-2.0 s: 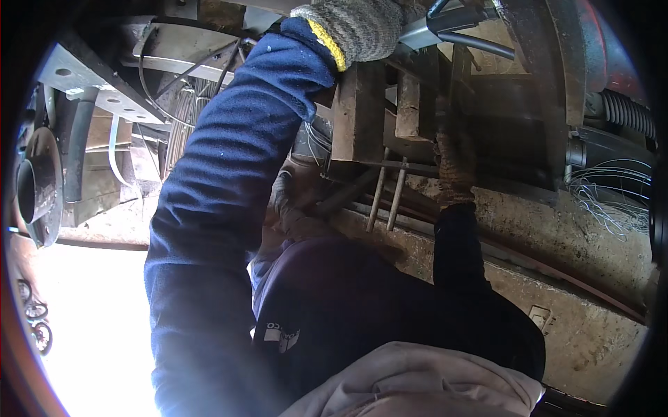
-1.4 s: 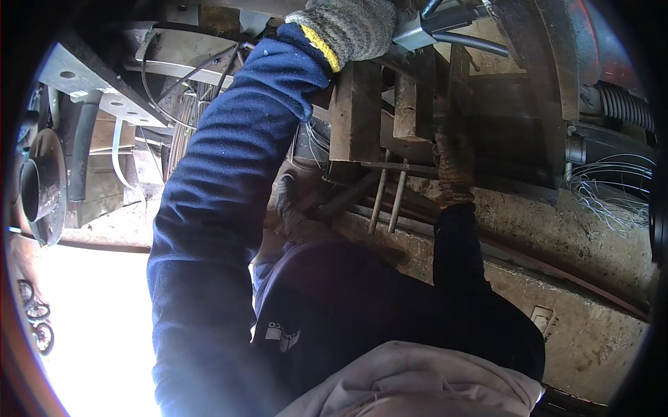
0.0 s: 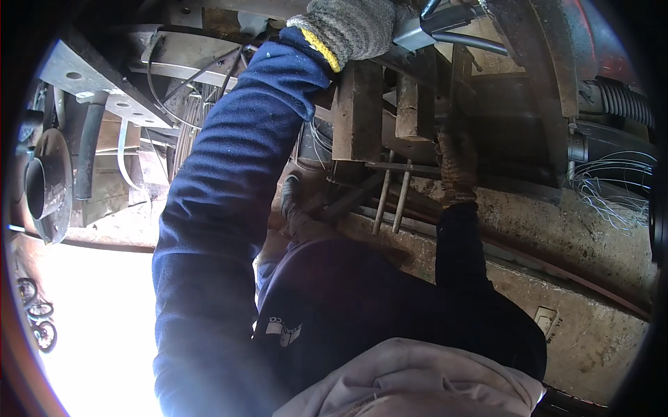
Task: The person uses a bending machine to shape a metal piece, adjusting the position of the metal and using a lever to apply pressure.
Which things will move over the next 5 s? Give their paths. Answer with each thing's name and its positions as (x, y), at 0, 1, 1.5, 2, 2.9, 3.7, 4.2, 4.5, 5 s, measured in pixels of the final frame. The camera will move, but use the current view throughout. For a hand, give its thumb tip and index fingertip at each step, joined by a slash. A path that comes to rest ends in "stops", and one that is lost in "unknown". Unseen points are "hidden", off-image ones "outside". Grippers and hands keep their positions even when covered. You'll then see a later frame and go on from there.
left hand: (372, 33)/(373, 29) (349, 15)/outside (280, 64)/(281, 39) (267, 58)/(256, 44) (293, 69)/(276, 62) (303, 82)/(289, 62) (298, 82)/(292, 60) (304, 81)/(294, 61) (307, 78)/(298, 60)
right hand: (442, 135)/(444, 129) (435, 129)/(441, 126) (434, 125)/(432, 121) (439, 127)/(434, 121) (443, 133)/(442, 122) (439, 131)/(440, 117) (436, 131)/(441, 119) (439, 133)/(445, 120) (449, 67)/(452, 51)

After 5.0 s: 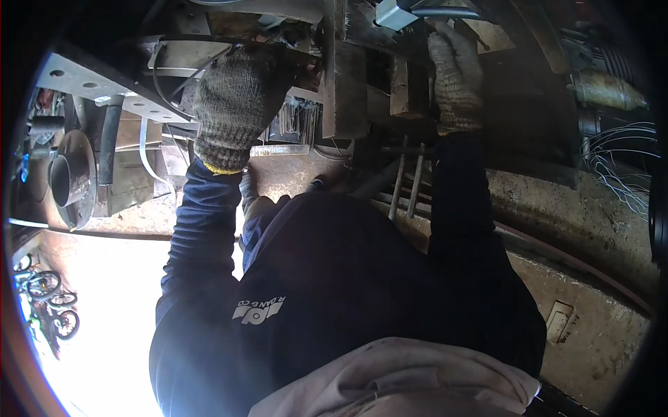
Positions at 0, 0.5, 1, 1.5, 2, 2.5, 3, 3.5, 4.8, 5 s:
left hand: (291, 67)/(283, 52) (294, 65)/(280, 57) (285, 67)/(275, 59) (289, 68)/(279, 60) (348, 37)/(331, 15) (353, 39)/outside (354, 38)/(336, 2) stops
right hand: (436, 42)/(441, 26) (461, 15)/(454, 17) (452, 10)/(443, 11) (441, 13)/(433, 19) (414, 55)/(414, 41) (405, 53)/(421, 30) stops

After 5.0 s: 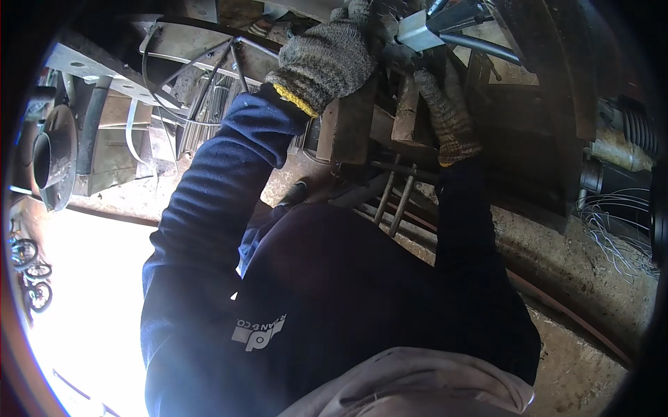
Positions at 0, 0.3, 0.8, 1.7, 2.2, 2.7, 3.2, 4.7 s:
left hand: (375, 46)/(362, 7) (373, 47)/(360, 19) (378, 49)/(364, 29) (371, 45)/(357, 10) (376, 44)/(364, 7) stops

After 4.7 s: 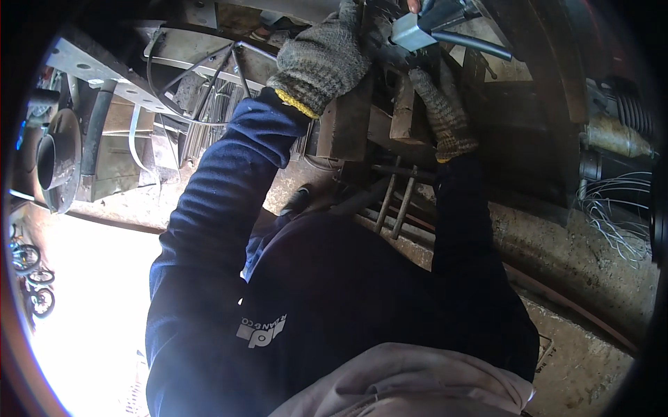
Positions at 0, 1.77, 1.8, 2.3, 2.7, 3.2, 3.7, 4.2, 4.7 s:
left hand: (372, 42)/(357, 7) (377, 42)/(358, 7) (376, 42)/(358, 7) (381, 39)/(359, 9) (383, 41)/(366, 8) (372, 43)/(363, 15) (374, 42)/outside (381, 37)/(375, 1) (374, 39)/(366, 6)
right hand: (414, 74)/(430, 50) (416, 76)/(423, 55) (414, 74)/(423, 53) (419, 85)/(429, 63) (432, 92)/(443, 78) (483, 61)/(484, 47) (477, 27)/(470, 36) (475, 28)/(466, 38) (475, 36)/(468, 27)

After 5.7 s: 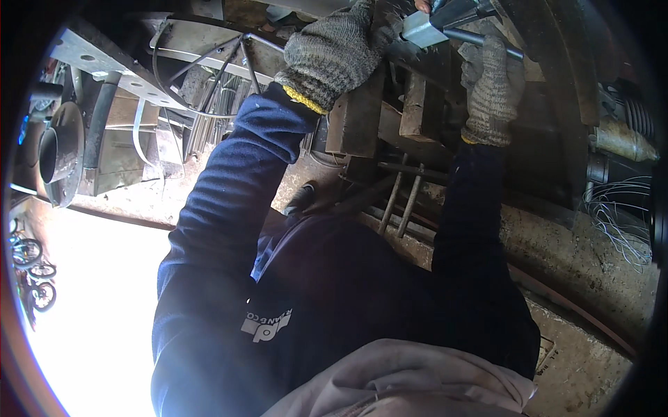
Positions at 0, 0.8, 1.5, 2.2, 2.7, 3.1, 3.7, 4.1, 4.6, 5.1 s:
left hand: (385, 34)/outside (397, 35)/(377, 3) (388, 34)/(367, 10) (396, 35)/outside (390, 35)/(372, 5) (390, 34)/(372, 4) (387, 33)/(362, 12) (389, 35)/(369, 12) (390, 34)/(372, 8) (390, 35)/(375, 5)
right hand: (491, 38)/(484, 29) (430, 74)/(450, 55) (422, 75)/(448, 55) (427, 81)/(452, 56) (422, 80)/(434, 54) (423, 80)/(433, 52) (421, 77)/(440, 52) (431, 74)/(447, 51) stops

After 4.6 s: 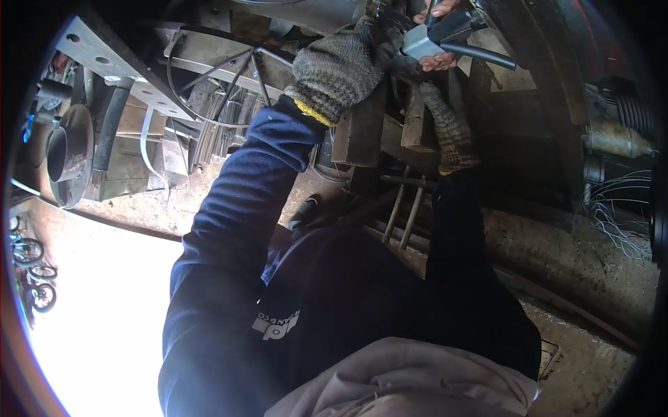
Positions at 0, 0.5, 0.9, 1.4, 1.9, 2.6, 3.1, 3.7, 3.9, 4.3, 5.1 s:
left hand: (392, 49)/(375, 24) (393, 50)/(378, 21) (395, 49)/(380, 14) (394, 50)/(377, 17) (397, 51)/(379, 19) (394, 49)/(376, 18) (392, 49)/(376, 21) (395, 49)/(381, 17) (392, 50)/(375, 15) (384, 48)/(360, 22) (358, 39)/(339, 16)
right hand: (423, 90)/(447, 63) (428, 90)/(445, 67) (427, 89)/(449, 65) (423, 88)/(443, 67) (423, 89)/(445, 66) (424, 88)/(445, 65) (427, 86)/(443, 65) (426, 86)/(441, 65) (421, 88)/(445, 66) (415, 88)/(434, 65) (403, 84)/(436, 58)

